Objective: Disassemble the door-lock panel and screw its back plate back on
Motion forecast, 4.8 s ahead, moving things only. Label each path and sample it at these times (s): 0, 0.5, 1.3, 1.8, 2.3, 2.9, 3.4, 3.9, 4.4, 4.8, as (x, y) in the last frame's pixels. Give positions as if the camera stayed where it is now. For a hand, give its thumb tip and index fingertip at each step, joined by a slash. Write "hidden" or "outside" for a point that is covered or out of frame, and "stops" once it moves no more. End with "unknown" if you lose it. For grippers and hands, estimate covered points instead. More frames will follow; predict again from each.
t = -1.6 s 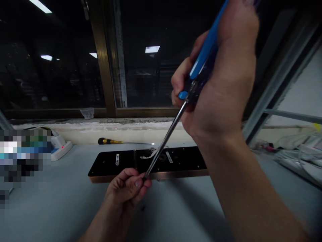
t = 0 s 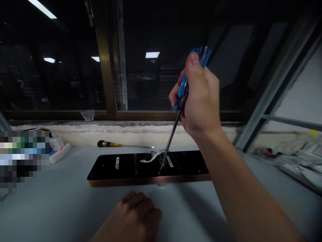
blue-handled screwdriver: (179, 112) (174, 113) (163, 113) (171, 113) (170, 113) (173, 115) stops
left hand: (147, 217)/(152, 224) (142, 215)/(146, 224) (143, 213)/(143, 221) (148, 207)/(142, 220) (148, 206)/(146, 215) (153, 215)/(160, 205) (158, 222)/(157, 216) (153, 216)/(149, 220) (151, 213)/(155, 225) (150, 210)/(156, 214)
right hand: (188, 49)/(185, 85) (174, 60)/(177, 87) (163, 62)/(158, 85) (164, 56)/(166, 76) (177, 48)/(163, 75) (168, 57)/(172, 70) (173, 48)/(168, 73) (180, 38)/(167, 77) (178, 39)/(167, 77) (183, 32)/(175, 74)

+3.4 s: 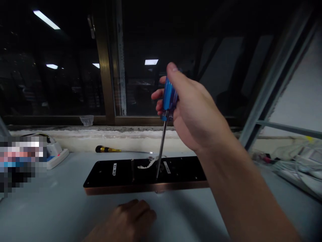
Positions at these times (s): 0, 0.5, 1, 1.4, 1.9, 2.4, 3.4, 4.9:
blue-handled screwdriver: (166, 122) (164, 122) (163, 124) (164, 124) (183, 119) (184, 120) hidden (191, 120)
small dark screw: hidden hidden hidden hidden (133, 181) (131, 189) hidden (177, 175)
left hand: (154, 232)/(154, 226) (150, 226)/(146, 230) (147, 222)/(151, 235) (146, 219)/(153, 223) (138, 184)/(135, 192) (133, 182)/(128, 193) (146, 225)/(154, 224) (137, 216)/(139, 230)
right hand: (165, 65)/(161, 85) (170, 57)/(160, 88) (167, 58)/(160, 89) (170, 54)/(167, 87) (244, 15)/(214, 70) (236, 26)/(213, 77) unknown

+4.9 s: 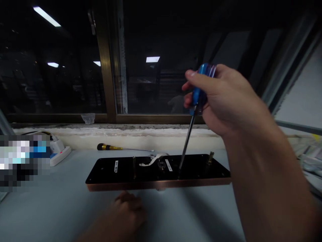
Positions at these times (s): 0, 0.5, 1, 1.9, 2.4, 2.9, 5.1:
blue-handled screwdriver: (194, 116) (194, 117) (190, 116) (191, 116) (216, 112) (203, 111) (228, 118)
small dark screw: hidden hidden hidden hidden hidden (137, 187) (200, 175)
left hand: (138, 212)/(141, 226) (141, 210)/(143, 222) (138, 214)/(143, 226) (149, 226)/(157, 230) (154, 212)/(151, 212) (134, 185)/(133, 189) unknown
right hand: (188, 71)/(193, 75) (199, 55)/(191, 75) (193, 66)/(193, 74) (191, 65)/(194, 74) (235, 38)/(229, 55) (262, 18)/(233, 43) (231, 58)/(237, 74)

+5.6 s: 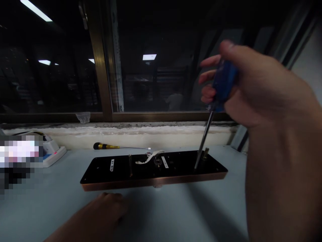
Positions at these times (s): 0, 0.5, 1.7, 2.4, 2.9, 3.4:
blue-handled screwdriver: (212, 112) (211, 112) (206, 117) (221, 113) (201, 114) (190, 116)
right hand: (220, 47)/(209, 67) (230, 46)/(216, 63) (190, 65)/(196, 73) (216, 59)/(230, 55) (205, 49)/(220, 58) (190, 52)/(203, 62)

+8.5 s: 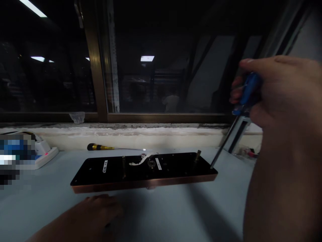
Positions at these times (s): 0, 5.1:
left hand: (110, 233)/(126, 222) (127, 185)/(123, 185)

